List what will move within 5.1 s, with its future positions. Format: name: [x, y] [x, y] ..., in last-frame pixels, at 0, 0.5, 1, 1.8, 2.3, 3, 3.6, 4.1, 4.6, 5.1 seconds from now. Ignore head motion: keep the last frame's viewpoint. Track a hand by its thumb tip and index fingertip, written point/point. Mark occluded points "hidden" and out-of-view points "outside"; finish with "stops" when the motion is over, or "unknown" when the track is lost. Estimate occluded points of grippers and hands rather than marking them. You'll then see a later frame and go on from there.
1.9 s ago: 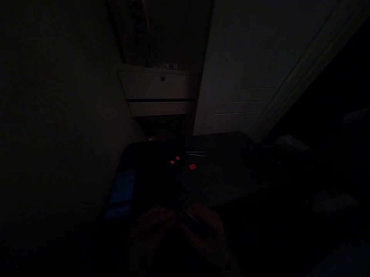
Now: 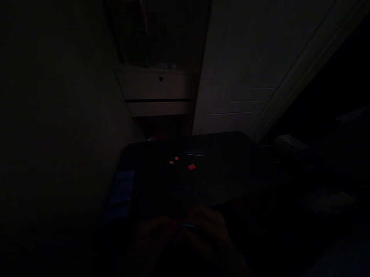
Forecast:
thin metal tool: [188, 225] [187, 227] [187, 222] [189, 224] [191, 218] [190, 214] [191, 215] [192, 216] [186, 216] [186, 226]
small dark block assembly: [179, 225] [177, 225] [176, 221] [178, 221] [178, 218] [178, 214] [178, 213] [177, 217] [176, 215] [177, 222]
left hand: [177, 219]/[178, 234] [175, 220]/[175, 224] [176, 217]/[174, 233] [177, 221]/[177, 221] [171, 217]/[175, 216] [174, 211]/[173, 210] [176, 218]/[177, 209] [173, 213]/[177, 217] [177, 217]/[178, 224] [178, 220]/[177, 219]
right hand: [183, 234]/[178, 225] [181, 232]/[177, 223] [179, 226]/[174, 219] [180, 228]/[174, 217] [181, 220]/[176, 215] [180, 216]/[178, 217] [182, 220]/[176, 205] [177, 231]/[180, 214] [185, 227]/[176, 217] [187, 229]/[176, 220]

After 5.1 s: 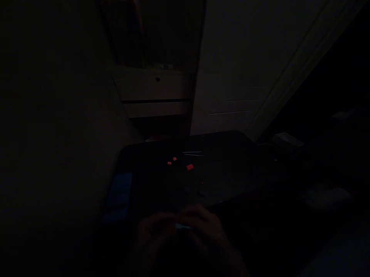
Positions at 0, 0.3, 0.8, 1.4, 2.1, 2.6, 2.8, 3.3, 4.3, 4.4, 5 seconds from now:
thin metal tool: [184, 227] [184, 224] [186, 220] [186, 208] [181, 205] [180, 199] [183, 199] [192, 200] stops
small dark block assembly: [175, 223] [174, 219] [175, 217] [171, 214] [172, 208] [170, 203] [169, 203] [169, 208] [176, 213] [176, 215] [180, 219]
left hand: [177, 221]/[175, 220] [174, 212]/[172, 226] [176, 217]/[175, 219] [170, 207]/[169, 216] [173, 205]/[174, 204] [169, 207]/[172, 199] [167, 206]/[170, 201] [167, 207]/[167, 208] [170, 218]/[174, 213] [170, 219]/[174, 217] [169, 227]/[179, 222]
right hand: [185, 229]/[174, 220] [181, 227]/[173, 215] [179, 225]/[172, 217] [183, 209]/[177, 205] [187, 210]/[178, 204] [189, 207]/[181, 199] [188, 204]/[180, 194] [169, 214]/[168, 204] [181, 218]/[175, 213] [182, 220]/[175, 216] [190, 226]/[178, 222]

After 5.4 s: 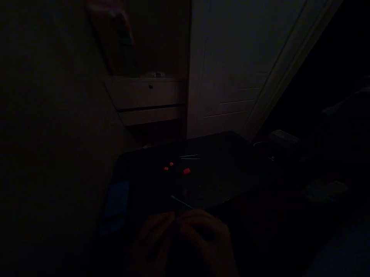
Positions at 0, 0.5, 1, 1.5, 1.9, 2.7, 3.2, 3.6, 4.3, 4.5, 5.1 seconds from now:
left hand: [168, 240]/[176, 225] [168, 239]/[179, 227] [171, 232]/[177, 223] [167, 227]/[175, 231] [168, 224]/[169, 220] [171, 226]/[174, 226] [176, 217]/[174, 219] [174, 216]/[172, 220] [169, 223]/[172, 226] [171, 223]/[172, 222] [172, 230]/[178, 228]
right hand: [177, 226]/[177, 228] [179, 230]/[181, 233] [181, 226]/[178, 227] [186, 231]/[177, 232] [181, 224]/[177, 218] [185, 224]/[179, 230] [186, 220]/[180, 223] [185, 219]/[177, 221] [184, 227]/[174, 227] [184, 225]/[177, 226] [188, 226]/[180, 227]

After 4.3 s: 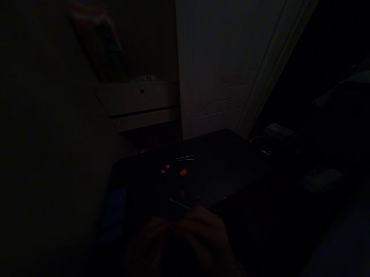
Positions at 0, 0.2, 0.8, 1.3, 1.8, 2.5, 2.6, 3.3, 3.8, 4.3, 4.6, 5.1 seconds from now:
small dark block assembly: [172, 226] [174, 226] [175, 226] [173, 224] [174, 225] [174, 223] [174, 222] [175, 224] [175, 223] [175, 219] [177, 223] [165, 211]
left hand: [166, 227]/[169, 230] [167, 227]/[169, 225] [168, 234]/[175, 231] [168, 230]/[171, 228] [168, 224]/[171, 228] [165, 225]/[170, 223] [166, 226]/[170, 226] [170, 226]/[173, 229] [170, 223]/[174, 227] [174, 221]/[174, 219] [174, 224]/[172, 221] [162, 210]/[160, 210]
right hand: [179, 230]/[169, 231] [179, 229]/[172, 230] [183, 229]/[175, 230] [179, 227]/[173, 225] [182, 226]/[175, 228] [180, 226]/[175, 226] [181, 227]/[175, 227] [181, 228]/[174, 227] [182, 227]/[173, 230] [183, 225]/[174, 221] [180, 230]/[173, 227] [186, 178]/[179, 166]

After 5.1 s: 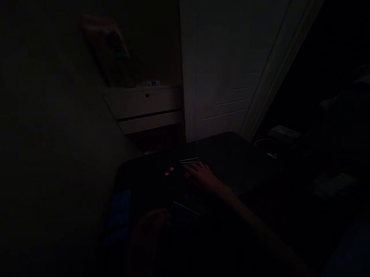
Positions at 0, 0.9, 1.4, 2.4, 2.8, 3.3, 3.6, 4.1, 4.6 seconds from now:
larger orange block: [187, 175] [179, 201] [180, 203] [181, 202] [186, 174] stops
small dark block assembly: [169, 214] [173, 205] [174, 204] [175, 204] [170, 206] [170, 214] [171, 216] [172, 221] [176, 223]
left hand: [166, 213]/[164, 213] [169, 204]/[167, 204] [171, 206]/[170, 205] [172, 205]/[173, 202] [167, 209]/[164, 204] [168, 216]/[164, 213] [168, 219]/[165, 215] [172, 224]/[168, 215] [174, 224]/[170, 220]
right hand: [190, 181]/[183, 169] [178, 207]/[173, 197] [179, 209]/[173, 200] [182, 206]/[176, 199] [186, 174]/[184, 173] [173, 225]/[164, 218] [175, 226]/[166, 219] [179, 230]/[168, 224] [176, 230]/[167, 224]

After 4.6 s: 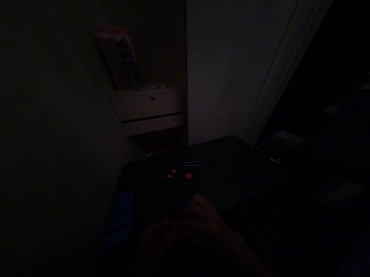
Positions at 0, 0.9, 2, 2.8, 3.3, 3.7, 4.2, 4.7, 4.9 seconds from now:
small dark block assembly: [179, 225] [176, 223] [176, 221] [177, 228] [176, 227] [175, 222] [176, 222] [177, 216] [178, 220]
left hand: [176, 227]/[172, 223] [176, 223]/[176, 231] [171, 225]/[174, 221] [170, 227]/[176, 231] [167, 230]/[174, 231] [167, 226]/[169, 226] [171, 223]/[173, 224] [171, 225]/[172, 220] [174, 224]/[177, 222]
right hand: [179, 232]/[170, 226] [181, 231]/[175, 222] [180, 228]/[175, 222] [182, 230]/[174, 232] [183, 228]/[176, 233] [178, 226]/[176, 227] [182, 225]/[174, 225] [179, 227]/[178, 211] [180, 225]/[174, 214]

